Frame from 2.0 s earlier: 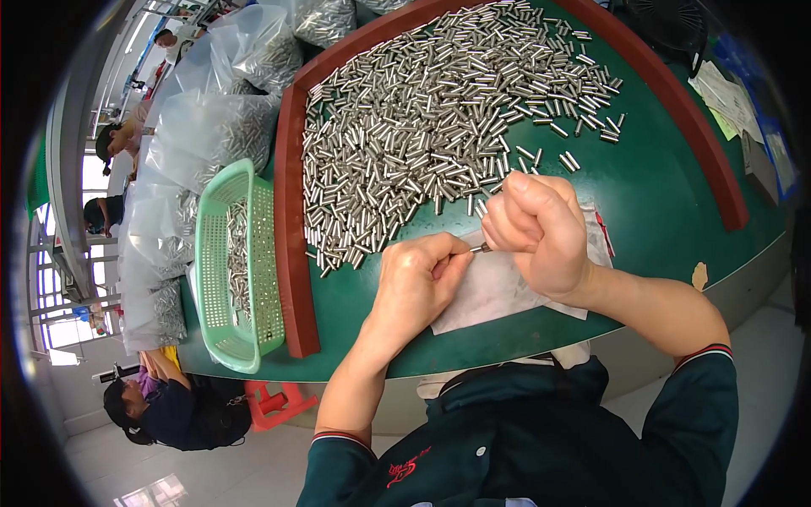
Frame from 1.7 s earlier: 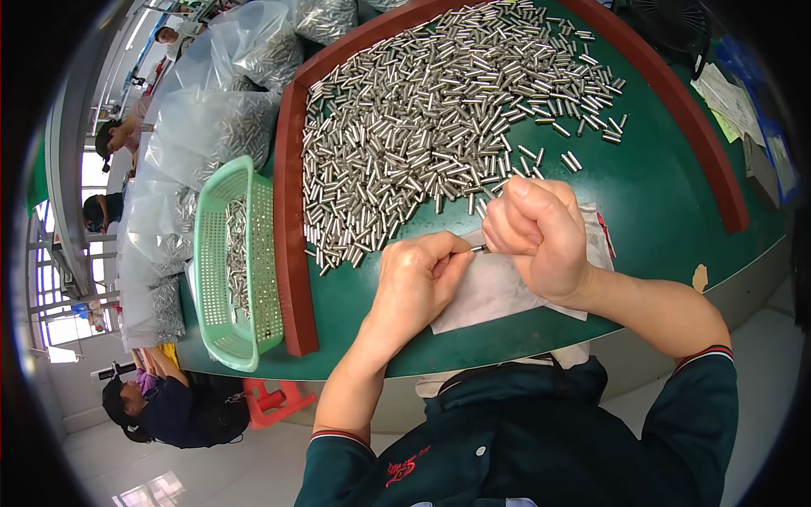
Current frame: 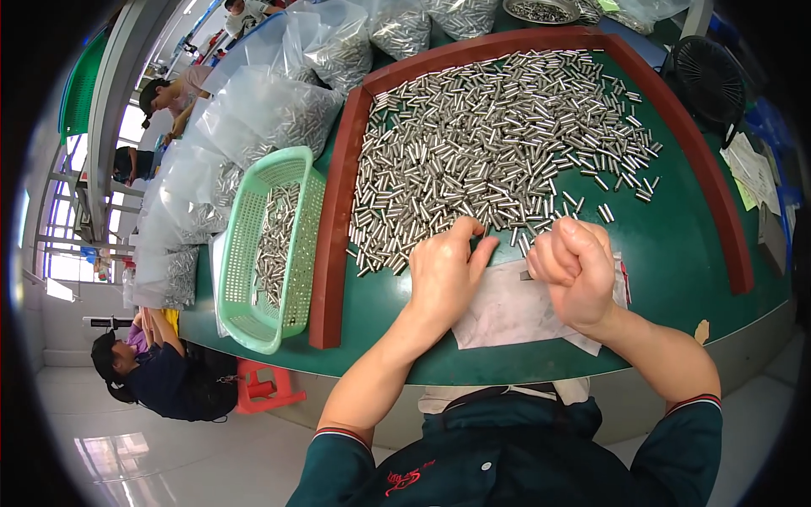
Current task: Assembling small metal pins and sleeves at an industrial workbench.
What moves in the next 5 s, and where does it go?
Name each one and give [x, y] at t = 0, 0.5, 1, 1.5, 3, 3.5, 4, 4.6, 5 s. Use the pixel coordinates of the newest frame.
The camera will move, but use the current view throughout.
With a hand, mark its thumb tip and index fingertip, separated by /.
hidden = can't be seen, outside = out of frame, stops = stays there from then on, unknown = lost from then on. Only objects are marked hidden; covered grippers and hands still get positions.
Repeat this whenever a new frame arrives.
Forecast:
small steel pin: hidden hidden [498, 245] [510, 274] [478, 246] [458, 246] [455, 244] hidden hidden
left hand: [484, 240]/[472, 237] [481, 261]/[477, 256] [489, 246]/[486, 241] [499, 280]/[492, 275] [469, 244]/[476, 251] [451, 230]/[465, 233] [444, 223]/[462, 233] [464, 240]/[457, 233] [493, 293]/[493, 280]

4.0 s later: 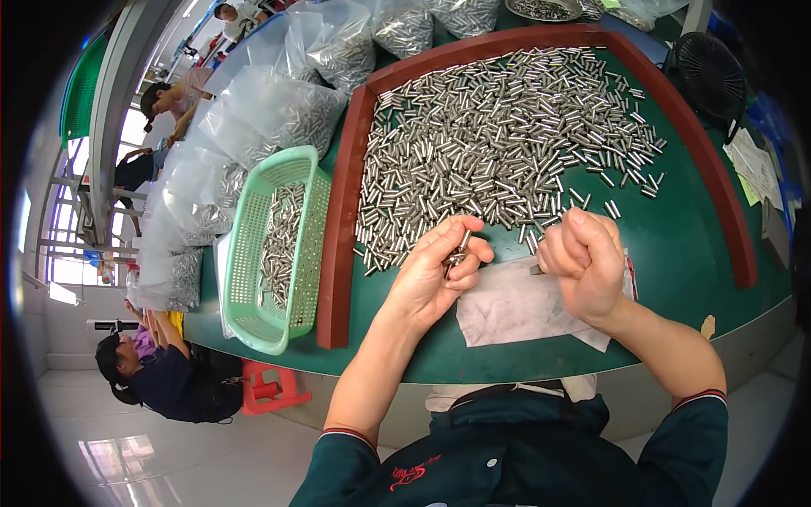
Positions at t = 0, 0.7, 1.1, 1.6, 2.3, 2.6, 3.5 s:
small steel pin: hidden hidden [511, 277] [515, 281] [514, 282] [513, 282] [448, 222]
handful of steel pins: [452, 260] hidden hidden [481, 287] [481, 286] [478, 288] [436, 251]
left hand: [452, 220]/[470, 230] [472, 237]/[464, 230] [502, 290]/[502, 277] [501, 288]/[497, 281] [503, 288]/[500, 282] [499, 286]/[494, 283] [431, 212]/[457, 218]

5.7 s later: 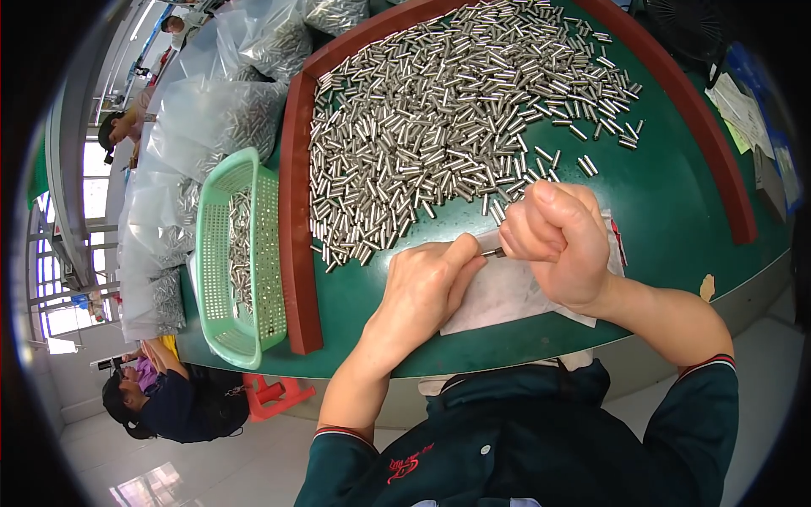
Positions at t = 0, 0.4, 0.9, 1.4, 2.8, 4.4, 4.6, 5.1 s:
left hand: [473, 262]/[463, 261] [477, 261]/[460, 266] [475, 261]/[459, 267] [474, 261]/[465, 260] [241, 223]/[222, 213] [468, 252]/[466, 245] stops
right hand: [535, 184]/[563, 243] [521, 197]/[551, 251] unknown

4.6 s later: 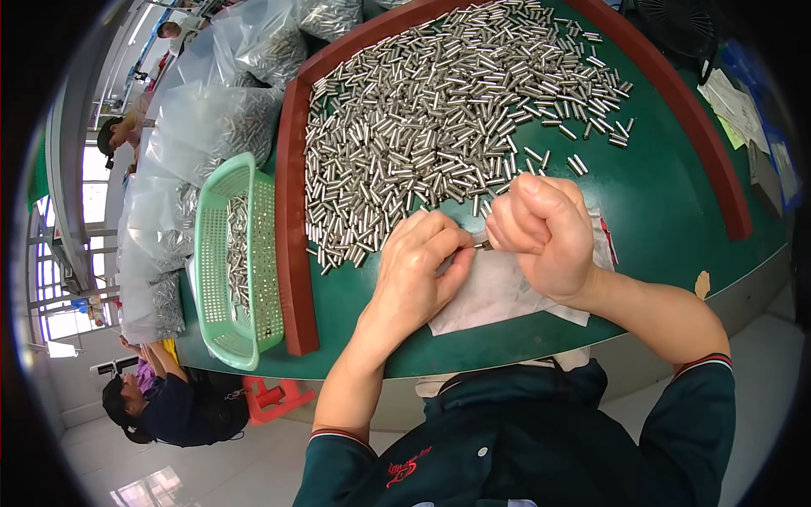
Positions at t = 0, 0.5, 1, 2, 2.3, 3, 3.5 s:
small steel pin: [478, 246] [478, 244] [410, 213] hidden hidden hidden hidden
left hand: [462, 252]/[460, 247] [461, 248]/[459, 243] [390, 206]/[411, 204] [464, 256]/[462, 252] [463, 256]/[461, 252] [463, 258]/[459, 255] [461, 251]/[456, 251]

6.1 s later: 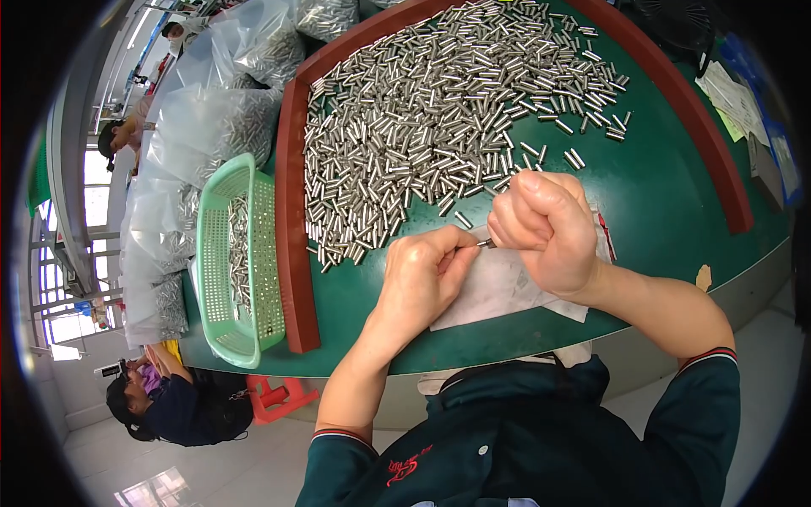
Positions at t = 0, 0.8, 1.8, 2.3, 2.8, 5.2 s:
small steel pin: hidden hidden [470, 214] [479, 241] [480, 240] [424, 213]
left hand: [466, 251]/[463, 250] [460, 242]/[453, 240] [454, 224]/[456, 210] [468, 249]/[461, 247] [464, 249]/[460, 248] [411, 206]/[435, 200]

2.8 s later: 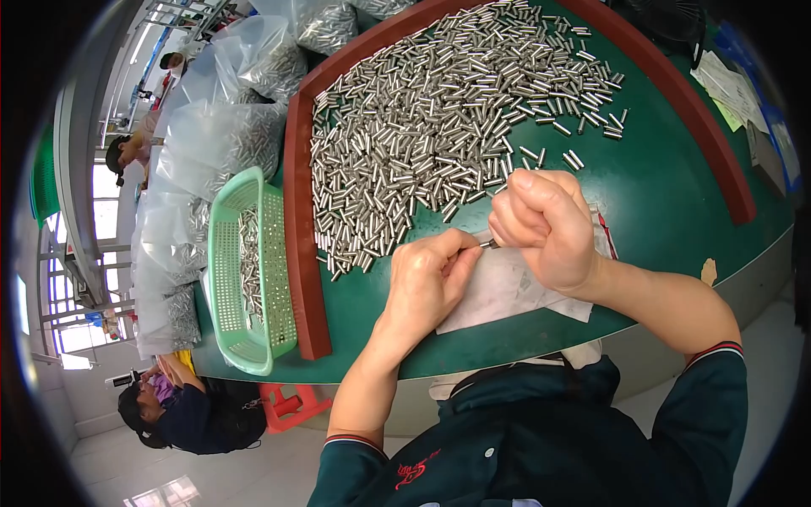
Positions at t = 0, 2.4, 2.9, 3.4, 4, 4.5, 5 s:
small steel pin: [484, 245] [428, 220] [429, 222] [423, 222] hidden hidden hidden
small steel pin: hidden hidden hidden hidden [469, 227] [482, 249] [483, 250]
left hand: [469, 253]/[465, 253] [415, 214]/[438, 207] [418, 214]/[439, 210] [407, 211]/[432, 212] [457, 240]/[451, 236] [469, 259]/[464, 257] [468, 259]/[466, 255]

